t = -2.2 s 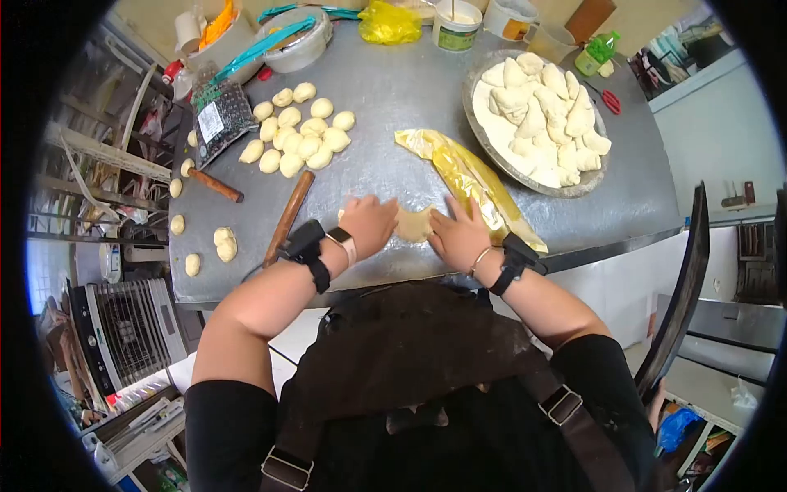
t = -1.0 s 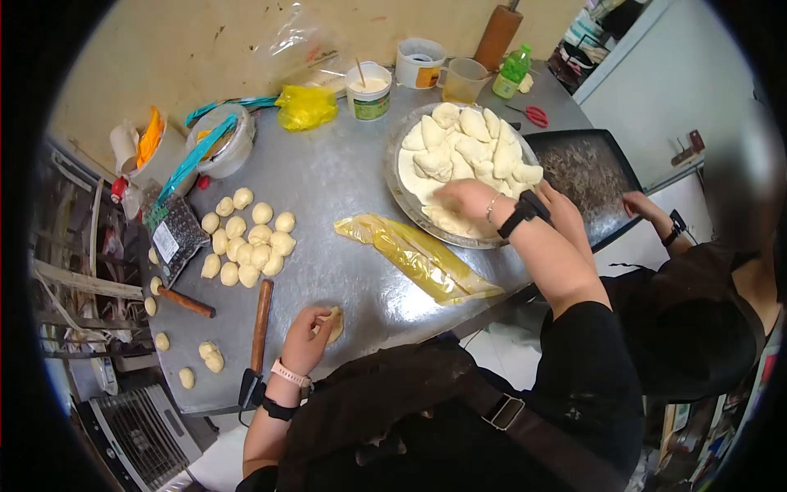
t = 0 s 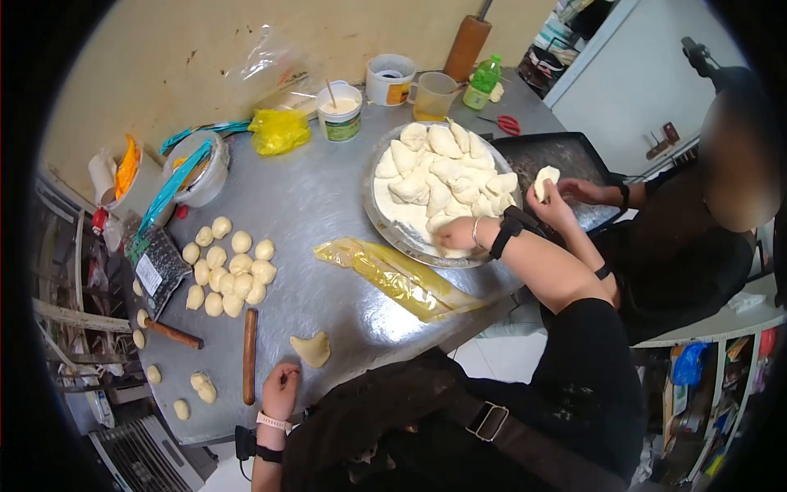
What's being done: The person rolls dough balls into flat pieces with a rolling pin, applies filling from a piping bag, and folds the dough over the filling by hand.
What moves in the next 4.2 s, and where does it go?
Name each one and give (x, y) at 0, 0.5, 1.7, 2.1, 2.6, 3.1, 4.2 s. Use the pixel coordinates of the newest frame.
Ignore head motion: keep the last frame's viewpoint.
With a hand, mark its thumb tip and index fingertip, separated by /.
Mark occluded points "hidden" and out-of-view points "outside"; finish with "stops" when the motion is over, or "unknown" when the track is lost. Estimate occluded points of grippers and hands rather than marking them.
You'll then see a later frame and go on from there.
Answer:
long wooden rolling pin: (250, 355) (250, 355) (250, 355) (250, 355) (250, 355) (250, 355) (281, 350)
folded dough piece: (440, 234) (485, 207) hidden hidden hidden hidden hidden
folded dough piece: (311, 348) (321, 346) (388, 192) (416, 233) (432, 227) (419, 218) hidden
left hand: (296, 373)/(296, 370) (327, 356)/(311, 347) (321, 353)/(320, 343) (303, 371)/(302, 365) (296, 376)/(297, 371) (300, 371)/(300, 364) (290, 372)/(278, 363)
right hand: (440, 249)/(434, 242) (484, 210)/(493, 189) (389, 212)/(381, 185) (423, 247)/(414, 216) (442, 242)/(432, 224) (419, 219)/(415, 211) (377, 267)/(385, 216)

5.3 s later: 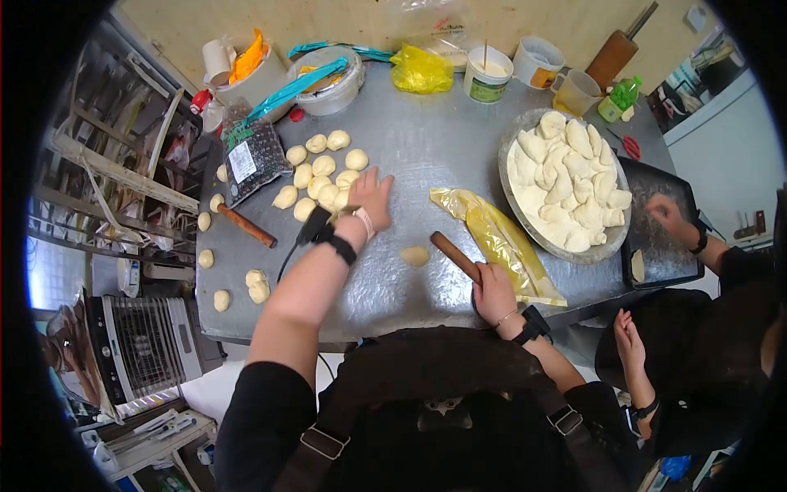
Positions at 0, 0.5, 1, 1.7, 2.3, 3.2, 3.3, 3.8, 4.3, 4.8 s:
long wooden rolling pin: (467, 267) (463, 264) (469, 271) (469, 271) (382, 289) (383, 266) (381, 266) (375, 320) (294, 284) (290, 290)
piping bag of yellow filling: (499, 241) (499, 241) (499, 241) (499, 241) (499, 241) (499, 241) (499, 241) (500, 234) (500, 256) (487, 276)
dough ball: (414, 256) (413, 256) (413, 276) stops
left hand: (383, 201)/(390, 178) (371, 297)/(372, 273) (361, 297)/(362, 274) (390, 276)/(380, 244) (353, 301)/(355, 282) (360, 250)/(356, 241) (364, 233)/(351, 214) (349, 328)/(350, 311) (299, 307)/(285, 292) (321, 314)/(318, 303)
right hand: (477, 283)/(479, 265) (430, 282)/(419, 256) (398, 290)/(405, 262) (390, 279)/(396, 244) (400, 297)/(404, 267) (410, 253)/(410, 229) (404, 229)/(409, 202) (456, 235)/(477, 189) (462, 250)/(466, 225) (419, 289)/(427, 272)

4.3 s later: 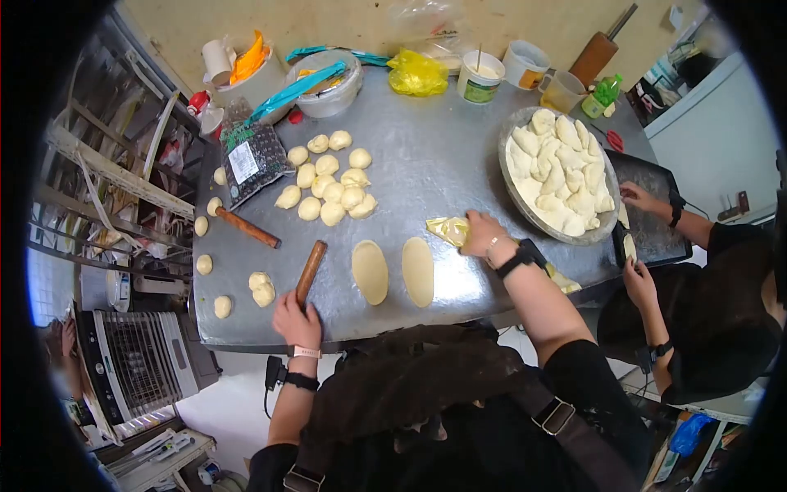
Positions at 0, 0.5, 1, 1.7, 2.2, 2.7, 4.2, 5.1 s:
piping bag of yellow filling: (502, 246) (492, 265) (491, 263) (450, 250) (455, 221) (478, 246) stops
dough ball: (418, 272) (418, 272) (418, 272) (418, 272) (418, 272) (418, 272) (419, 285) (421, 288)
left hand: (308, 307)/(294, 292) (332, 312)/(329, 301) (332, 313)/(331, 304) (331, 315)/(331, 305) (358, 248)/(355, 241) (370, 317)/(375, 310) (411, 318)/(417, 305) (403, 314)/(403, 302)
right hand: (468, 240)/(470, 216) (432, 278)/(437, 262) (428, 268)/(437, 253) (376, 262)/(383, 251) (385, 215)/(390, 194) (393, 312)/(384, 301) (438, 319)/(433, 305) (433, 317)/(439, 292)

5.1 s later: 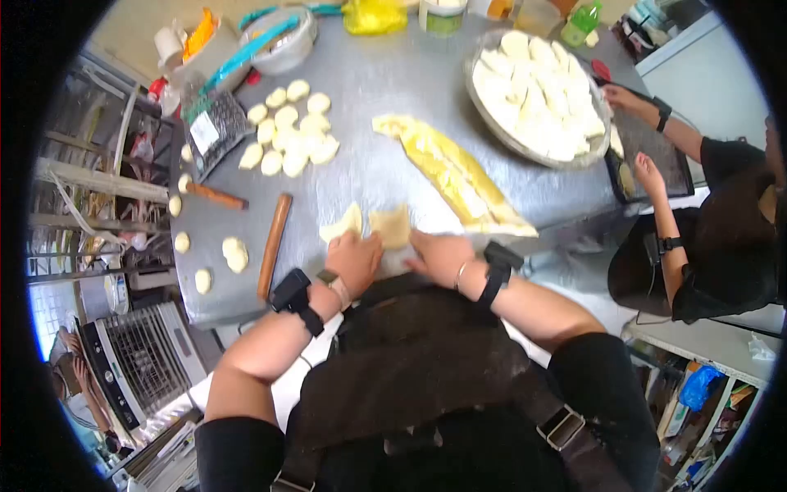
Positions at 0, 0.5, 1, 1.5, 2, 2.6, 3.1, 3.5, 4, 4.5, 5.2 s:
dough ball: (390, 226) (402, 234) (434, 242) (515, 109) (495, 113) (499, 117) (568, 76) hidden hidden hidden hidden
dough ball: (343, 225) (346, 225) (350, 225) (353, 226) (353, 226) (353, 226) (353, 228) (398, 220) (356, 225) (475, 151) (523, 135)
left hand: (375, 257)/(374, 244) (400, 211)/(396, 202) (437, 227)/(443, 191) (345, 231)/(348, 228) (341, 233)/(345, 228) (344, 232)/(348, 228) (362, 235)/(342, 226) (394, 235)/(395, 203) (360, 237)/(356, 204) (436, 157)/(446, 113) (359, 220)/(358, 210)
right hand: (406, 257)/(411, 229) (422, 244)/(416, 236) (441, 219)/(427, 223) (515, 113)/(507, 100) (497, 121)/(493, 118) (488, 119)/(492, 125) (553, 77)/(582, 65) (497, 137)/(507, 120) (547, 106)/(543, 106) (475, 135)/(459, 131) (523, 137)/(524, 140)

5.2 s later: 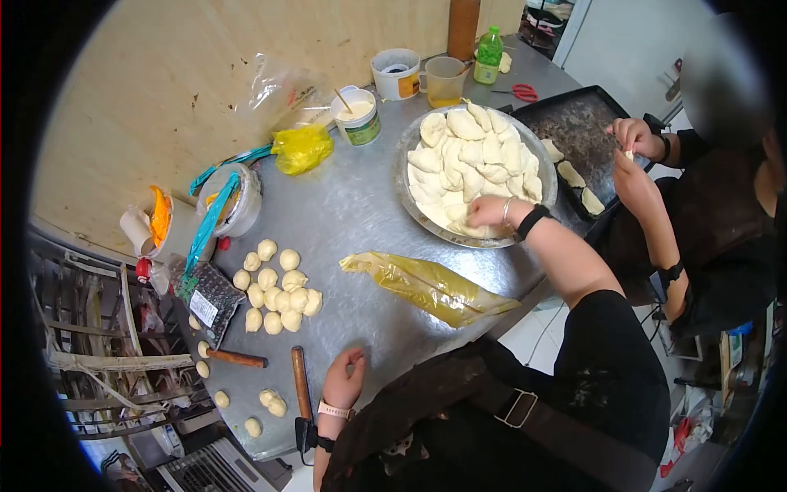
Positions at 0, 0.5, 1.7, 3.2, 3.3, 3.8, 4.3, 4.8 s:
long wooden rolling pin: (301, 385) (301, 385) (301, 385) (391, 321) (394, 319) (392, 309) (377, 314) (400, 304)
dough ball: (293, 280) (293, 280) (293, 280) hidden hidden hidden (389, 304) hidden
dough ball: (289, 260) (289, 260) (289, 260) (285, 256) (288, 257) (304, 261) (329, 358) (345, 355)
left hand: (362, 361)/(358, 352) (369, 363)/(367, 352) (362, 367)/(360, 358) (288, 263)/(274, 253) (303, 263)/(286, 251) (299, 281)/(300, 258) (341, 379)/(330, 345) (354, 372)/(341, 357)
right hand: (474, 223)/(477, 223) (452, 223)/(464, 224) (453, 234)/(456, 204) (409, 340)/(419, 328) (410, 340)/(421, 329) (399, 333)/(414, 320) (374, 336)/(389, 327) (382, 349)/(366, 340)

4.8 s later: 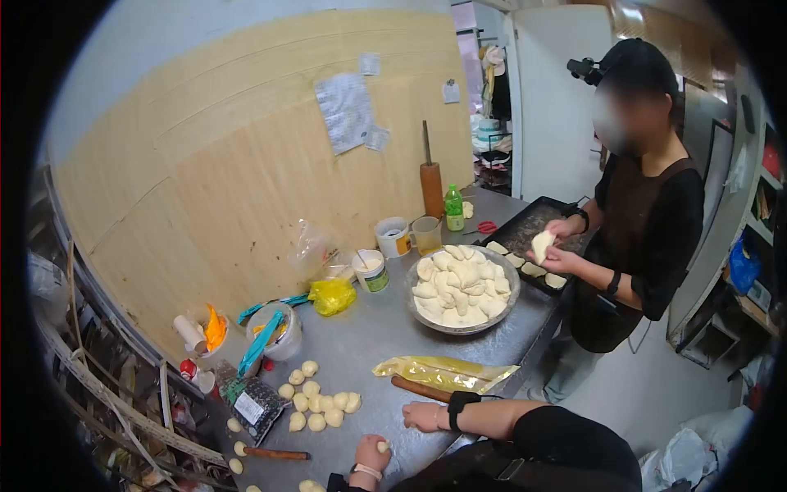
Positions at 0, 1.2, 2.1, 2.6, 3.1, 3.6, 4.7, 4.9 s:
long wooden rolling pin: (424, 390) (416, 386) (371, 411) (369, 410) (412, 439) (371, 462) (337, 463) (337, 465)
left hand: (393, 452)/(379, 440) (379, 442)/(358, 428) (338, 398)/(314, 391) (356, 429)/(347, 420) (407, 454)/(384, 435) (372, 490)/(363, 478) (369, 483)/(358, 474) (369, 483)/(357, 474)
right hand: (415, 428)/(400, 424) (417, 405)/(419, 391) (364, 378)/(360, 358) (390, 395)/(385, 386) (426, 432)/(410, 403) (436, 378)/(430, 363) (425, 399)/(417, 389) (415, 408)/(413, 394)

